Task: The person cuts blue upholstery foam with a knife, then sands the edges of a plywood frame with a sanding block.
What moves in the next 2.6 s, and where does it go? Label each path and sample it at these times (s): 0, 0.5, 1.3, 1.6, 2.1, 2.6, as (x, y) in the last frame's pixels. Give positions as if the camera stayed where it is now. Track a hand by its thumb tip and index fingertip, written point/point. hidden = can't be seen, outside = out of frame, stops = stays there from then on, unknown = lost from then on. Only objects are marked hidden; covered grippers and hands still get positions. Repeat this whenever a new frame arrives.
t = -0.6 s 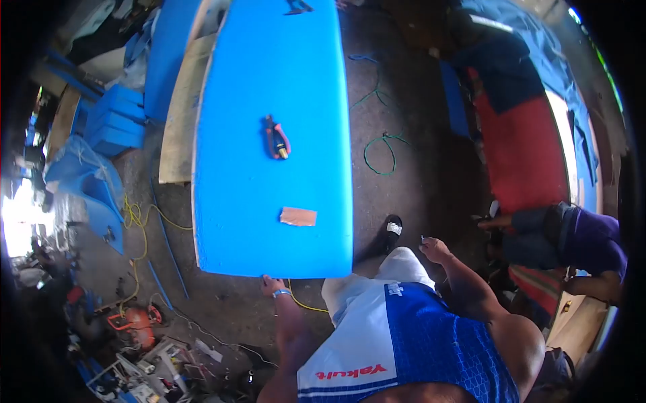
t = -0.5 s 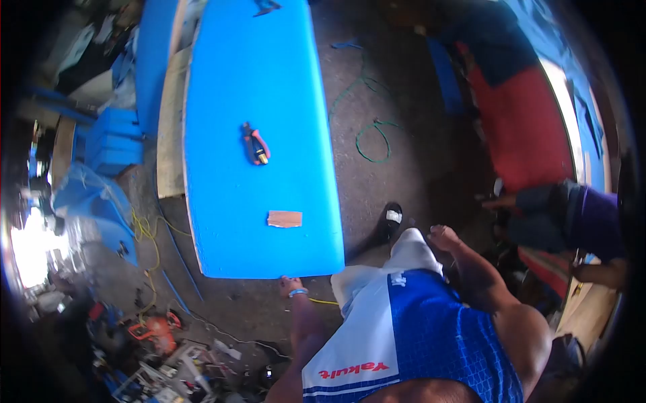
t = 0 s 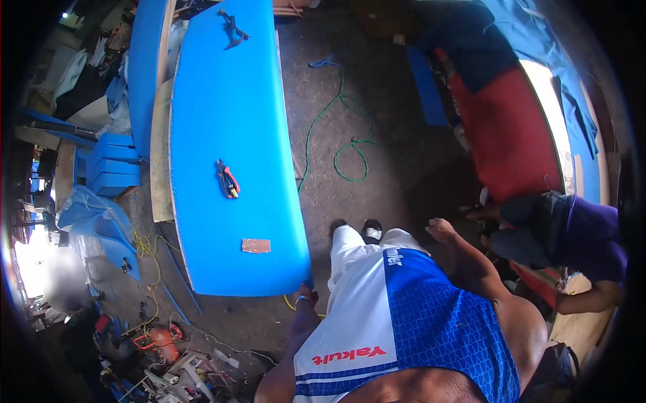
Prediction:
left hand: (307, 281)/(308, 283) (310, 217)/(306, 218) (273, 150)/(253, 154) (265, 154)/(261, 164) (285, 123)/(286, 133) (314, 114)/(319, 125)
right hand: (426, 229)/(429, 227) (380, 147)/(385, 148) (332, 71)/(335, 71) (266, 27)/(270, 30) (230, 11)/(236, 16) (235, 23)/(239, 25)

